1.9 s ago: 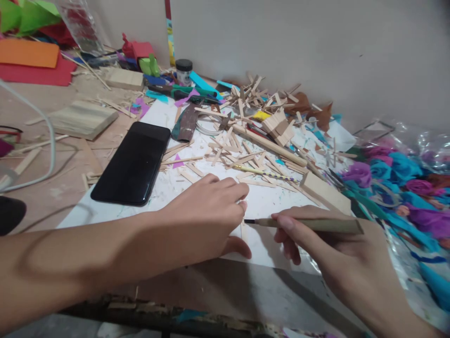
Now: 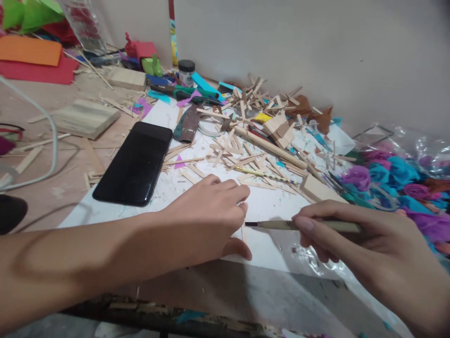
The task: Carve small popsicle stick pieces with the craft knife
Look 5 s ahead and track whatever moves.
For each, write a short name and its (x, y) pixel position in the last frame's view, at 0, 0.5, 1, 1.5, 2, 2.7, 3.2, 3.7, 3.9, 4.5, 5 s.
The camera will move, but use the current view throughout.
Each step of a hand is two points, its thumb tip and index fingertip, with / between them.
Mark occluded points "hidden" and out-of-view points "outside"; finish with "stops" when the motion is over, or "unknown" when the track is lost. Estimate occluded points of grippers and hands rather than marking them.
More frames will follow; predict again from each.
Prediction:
wooden-handled craft knife: (302, 225) (303, 225) (303, 222) (290, 222) (295, 222) (302, 230) (303, 229) (303, 229) (304, 225) (301, 226) (299, 227)
left hand: (248, 254)/(236, 217) (249, 256)/(234, 216) (245, 255)/(234, 216) (248, 252)/(236, 222) (248, 252)/(237, 220) (246, 248)/(236, 222) (248, 254)/(234, 225) (248, 251)/(237, 220) (247, 250)/(237, 221) (246, 243)/(236, 224) (245, 248)/(237, 220)
right hand: (291, 221)/(295, 232) (292, 219)/(295, 233) (282, 216)/(282, 238) (285, 213)/(288, 231) (292, 212)/(296, 236) (287, 222)/(298, 238) unknown

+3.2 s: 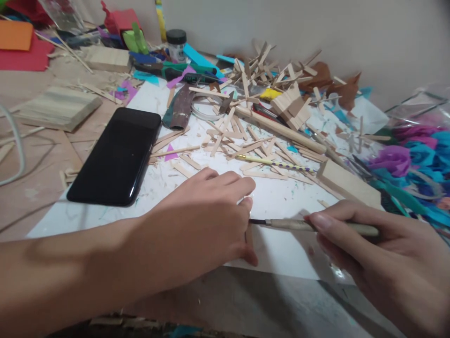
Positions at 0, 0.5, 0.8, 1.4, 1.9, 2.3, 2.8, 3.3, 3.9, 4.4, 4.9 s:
wooden-handled craft knife: (327, 233) (327, 232) (330, 228) (325, 229) (321, 229) (325, 229) (330, 228) (319, 227) (324, 228) (316, 229) (321, 232)
left hand: (254, 257)/(237, 224) (253, 253)/(241, 217) (253, 252)/(241, 219) (251, 244)/(240, 223) (251, 249)/(241, 218) (257, 253)/(240, 218) (254, 255)/(239, 219) (250, 254)/(240, 220) stops

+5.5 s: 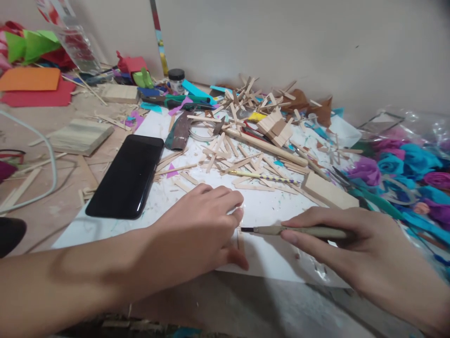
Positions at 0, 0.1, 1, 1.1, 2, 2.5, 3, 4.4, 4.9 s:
wooden-handled craft knife: (295, 231) (295, 234) (296, 234) (297, 233) (301, 212) (297, 218) (296, 221) (294, 223) hidden
notched popsicle stick: (239, 237) (239, 237) (240, 237) (241, 236) (243, 225) (244, 220) stops
left hand: (241, 260)/(233, 227) (243, 261)/(233, 226) (246, 258)/(233, 227) (245, 258)/(232, 226) (225, 210)/(228, 222) (227, 213)/(226, 229) (223, 212)/(217, 228) (223, 208)/(223, 225) (226, 210)/(230, 223)
right hand: (280, 229)/(279, 241) (278, 232)/(277, 244) (273, 232)/(278, 244) (273, 229)/(279, 241) (304, 206)/(292, 209) (289, 210)/(296, 231) (296, 213)/(293, 218) (294, 227)/(281, 225) unknown

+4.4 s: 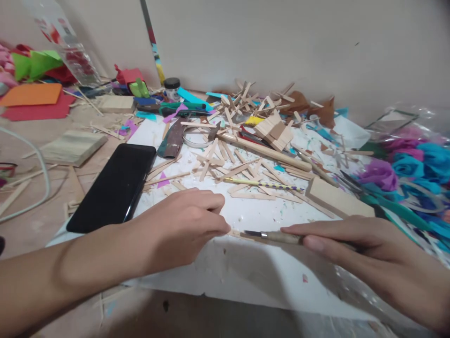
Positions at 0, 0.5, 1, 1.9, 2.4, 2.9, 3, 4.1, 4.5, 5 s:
wooden-handled craft knife: (297, 239) hidden hidden (288, 244) (284, 243) (284, 242) (283, 243) (283, 244) (282, 243) (323, 236)
left hand: (217, 221)/(217, 241) (220, 224)/(225, 238) (220, 224)/(225, 239) (218, 223)/(218, 244) (220, 224)/(225, 241) (221, 224)/(228, 239) (222, 225)/(229, 238) (221, 225)/(227, 237) (220, 224)/(228, 238) (218, 237)/(218, 255)

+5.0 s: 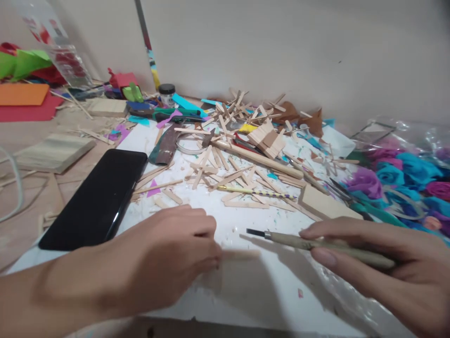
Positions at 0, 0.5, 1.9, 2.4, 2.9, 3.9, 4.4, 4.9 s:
wooden-handled craft knife: (316, 247) hidden (239, 204) (246, 201) (253, 205) (251, 207) (255, 208) (315, 244)
notched popsicle stick: (236, 253) (241, 262) (237, 261) (237, 260) (237, 262) (233, 263) (235, 263) (239, 268)
left hand: (211, 249)/(210, 269) (207, 259)/(211, 270) (198, 256)/(206, 264) (198, 256)/(203, 267) (200, 267)/(200, 277) (205, 255)/(204, 273) (205, 255)/(198, 273) (217, 275)/(216, 274)

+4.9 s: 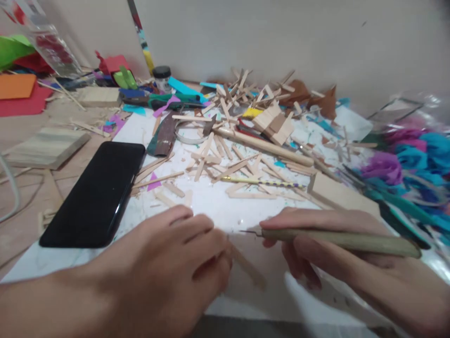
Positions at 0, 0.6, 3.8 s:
wooden-handled craft knife: (327, 239) (319, 232) (287, 262)
left hand: (221, 270)/(220, 268) (231, 311)/(254, 270) outside/(247, 268)
right hand: (278, 226)/(264, 225) (302, 232)/(294, 236) (246, 256)/(309, 305)

